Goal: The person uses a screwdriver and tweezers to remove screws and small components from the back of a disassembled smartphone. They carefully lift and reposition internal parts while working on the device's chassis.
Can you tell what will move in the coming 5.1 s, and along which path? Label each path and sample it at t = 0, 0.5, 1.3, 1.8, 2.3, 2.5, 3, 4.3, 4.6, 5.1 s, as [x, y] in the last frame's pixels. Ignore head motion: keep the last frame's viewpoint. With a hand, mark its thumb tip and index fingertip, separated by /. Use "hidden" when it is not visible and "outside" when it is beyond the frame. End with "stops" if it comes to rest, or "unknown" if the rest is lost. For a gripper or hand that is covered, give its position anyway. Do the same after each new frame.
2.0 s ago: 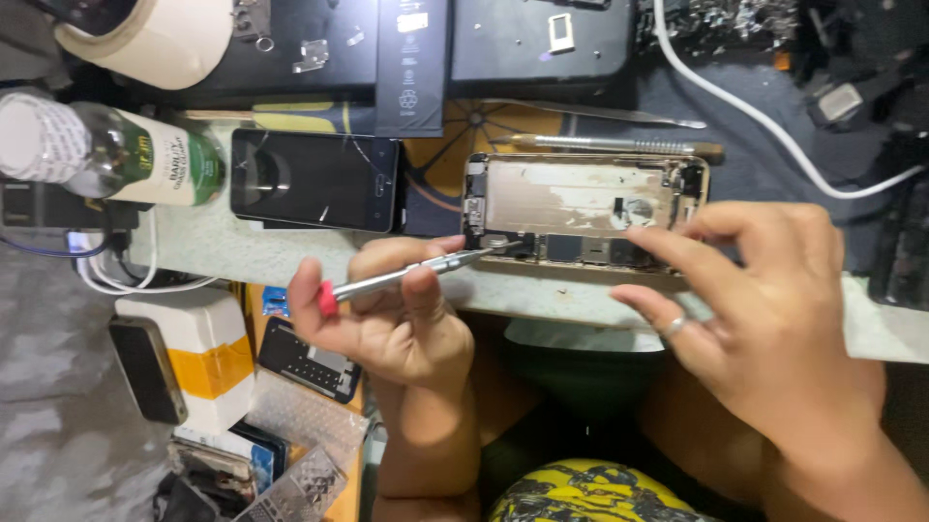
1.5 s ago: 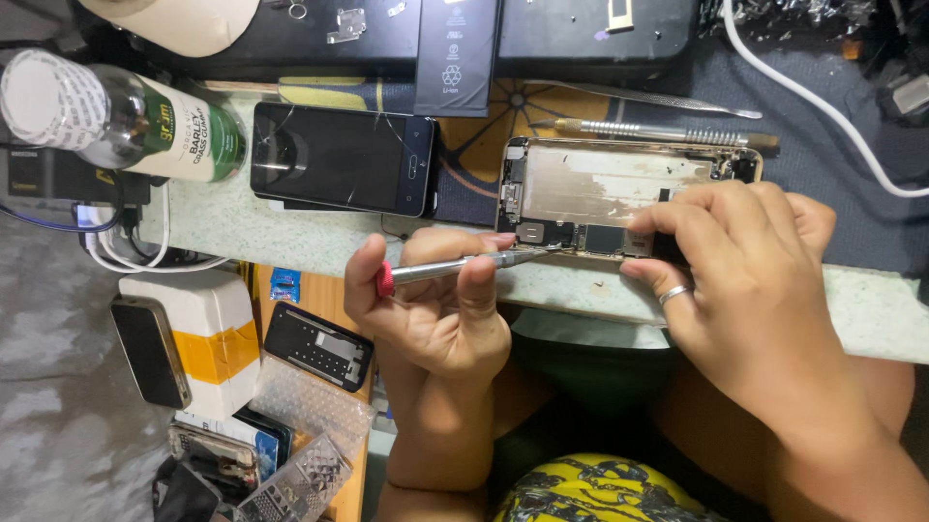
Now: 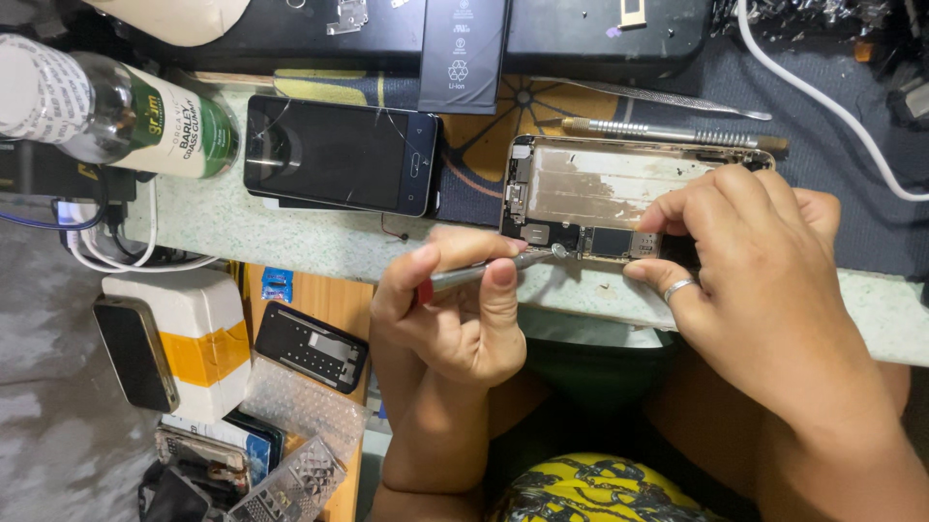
red-capped silver screwdriver: [489, 268] [487, 283] [506, 276] [521, 295] [534, 306] [535, 308] [532, 307] [523, 301] stops
left hand: [506, 262]/[428, 248] [506, 276]/[424, 272] [532, 272]/[459, 285] [552, 283]/[478, 325] [560, 305]/[497, 358] [562, 312]/[499, 365] [554, 311]/[491, 362] [539, 301]/[480, 349] stops
right hand: [631, 272]/[651, 229] [628, 276]/[632, 227] [631, 273]/[633, 227] [630, 274]/[632, 230] [634, 275]/[626, 238] [638, 273]/[628, 235] stops

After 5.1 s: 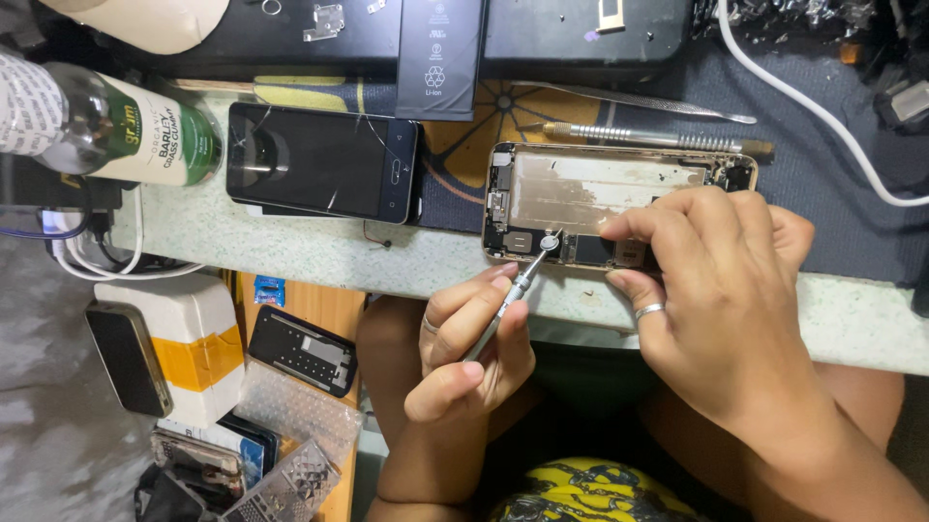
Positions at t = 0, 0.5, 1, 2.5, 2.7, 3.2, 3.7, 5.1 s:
red-capped silver screwdriver: [509, 300] [504, 305] [517, 179] [622, 169] stops
opened gold smartphone chassis: [618, 209] [618, 207] [617, 219] [633, 252] stops
left hand: [530, 299]/[466, 349] [516, 307]/[451, 349] [510, 225]/[477, 231] [643, 318]/[667, 290] [642, 320]/[665, 294] [640, 310]/[655, 287] [626, 312]/[650, 294] [619, 311]/[648, 293]
right hand: [616, 276]/[615, 230] [619, 276]/[621, 233] [642, 295]/[632, 214] [731, 323]/[798, 234] [733, 318]/[795, 232] [732, 319]/[788, 244] [736, 319]/[787, 250] [730, 320]/[783, 252]

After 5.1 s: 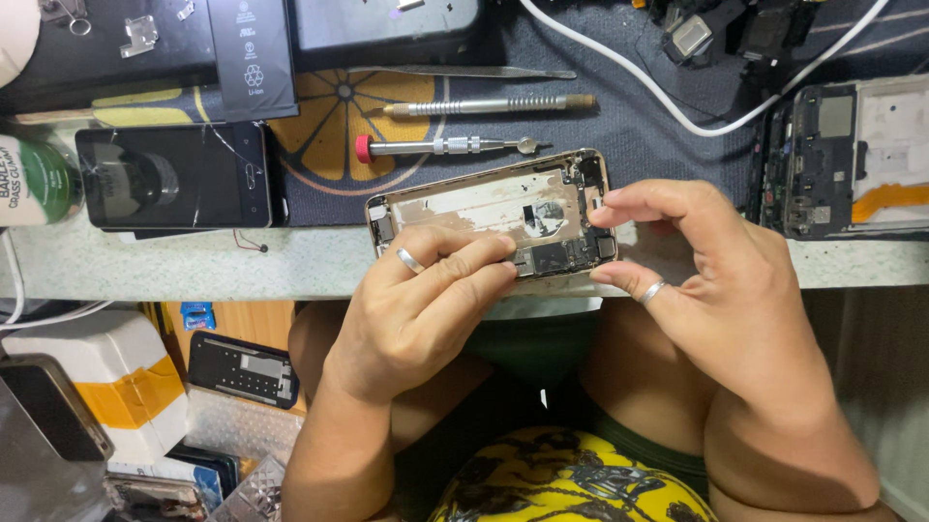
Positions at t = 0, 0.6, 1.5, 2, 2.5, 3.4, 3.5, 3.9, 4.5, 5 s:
opened gold smartphone chassis: [492, 223] [493, 224] [491, 224] [490, 226] [493, 226] [489, 223] [488, 222] [478, 216] [466, 214] [466, 211]
left hand: [491, 283]/[503, 261] [488, 283]/[501, 260] [495, 284]/[494, 272] [508, 279]/[480, 282] [512, 281]/[474, 284] [504, 279]/[465, 282] [502, 278]/[467, 280] [479, 278]/[450, 280] [462, 285]/[458, 275] [464, 281]/[451, 276]
right hand: [596, 272]/[622, 199] [597, 272]/[620, 201] [597, 274]/[621, 205] [600, 270]/[623, 202] [605, 269]/[626, 205] [596, 270]/[639, 189] [592, 276]/[630, 188] [569, 290]/[612, 184] [569, 291]/[581, 205] [569, 290]/[584, 212]

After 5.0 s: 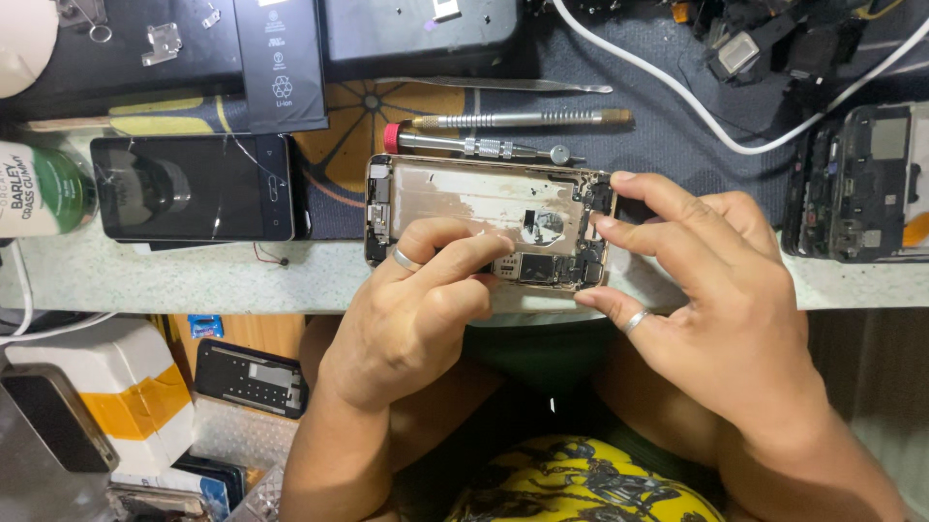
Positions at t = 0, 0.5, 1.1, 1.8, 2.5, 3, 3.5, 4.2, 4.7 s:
left hand: [485, 293]/[475, 288] [491, 283]/[470, 280] [487, 275]/[471, 265] [487, 276]/[463, 277] [491, 276]/[475, 263] [479, 270]/[473, 260] [488, 279]/[474, 264] [461, 129]/[465, 127] [475, 110]/[471, 114]
right hand: [592, 303]/[611, 226] [588, 303]/[605, 240] [590, 299]/[602, 255] [585, 303]/[595, 235] [587, 304]/[599, 241] [586, 302]/[608, 235] stops

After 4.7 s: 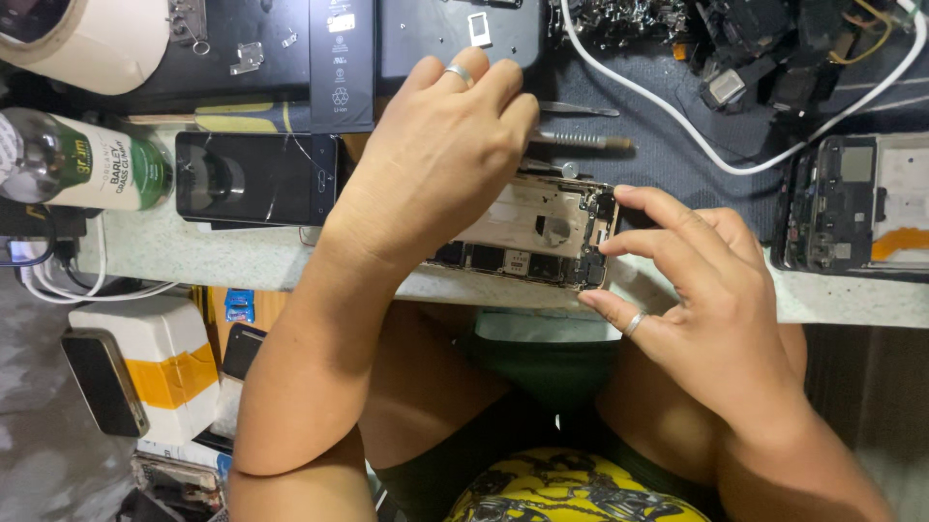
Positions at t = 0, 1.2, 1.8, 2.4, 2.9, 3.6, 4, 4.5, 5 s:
red-capped silver screwdriver: [531, 165] [531, 165] [531, 165] [523, 163] [555, 167] [580, 230] [595, 268] [578, 268] [610, 276]
metal craft knife with brass ends: [543, 136] [531, 269] [551, 137] [528, 137] stops
left hand: [504, 130]/[500, 133] [562, 255]/[484, 257] [506, 157]/[530, 132] [481, 168]/[497, 155] [506, 187]/[525, 157] [536, 275]/[498, 228] [594, 281]/[590, 249] [616, 302]/[633, 269] [628, 289]/[667, 278]
right hand: [592, 301]/[614, 248] [587, 296]/[611, 234] [591, 299]/[602, 249] [588, 300]/[601, 250] [589, 299]/[610, 231] [582, 299]/[610, 236] [593, 295]/[608, 237] [609, 294]/[606, 236] [607, 289]/[604, 236]

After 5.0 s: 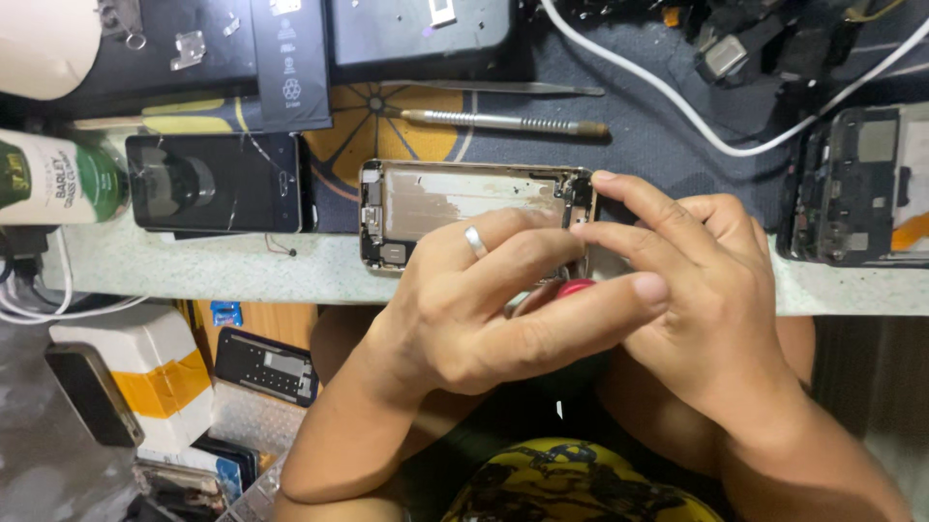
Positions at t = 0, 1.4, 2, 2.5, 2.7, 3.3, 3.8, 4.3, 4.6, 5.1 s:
red-capped silver screwdriver: [572, 286] [642, 282] [706, 230] [660, 219] [647, 222] [628, 236] [631, 232] [630, 230] [629, 234] [623, 240]
metal craft knife with brass ends: [499, 122] [499, 122] [510, 124] [500, 115] [403, 283] [488, 370] [505, 371] [485, 357] [496, 355] [507, 370]
left hand: [608, 285]/[645, 278] [597, 330]/[578, 323] [464, 136]/[469, 129] [450, 137]/[471, 106] [421, 233]/[411, 215] [523, 333]/[495, 341] [533, 359]/[520, 347] [516, 333]/[509, 329] [522, 350]/[520, 332] [532, 352]/[520, 345]
right hand: [593, 279]/[584, 223] [662, 279]/[642, 263] [704, 247]/[679, 244] [628, 225]/[636, 183] [614, 234]/[616, 205] [591, 249]/[592, 214] [597, 242]/[596, 210] [600, 240]/[595, 212] [598, 244]/[597, 213] [600, 250]/[591, 219]

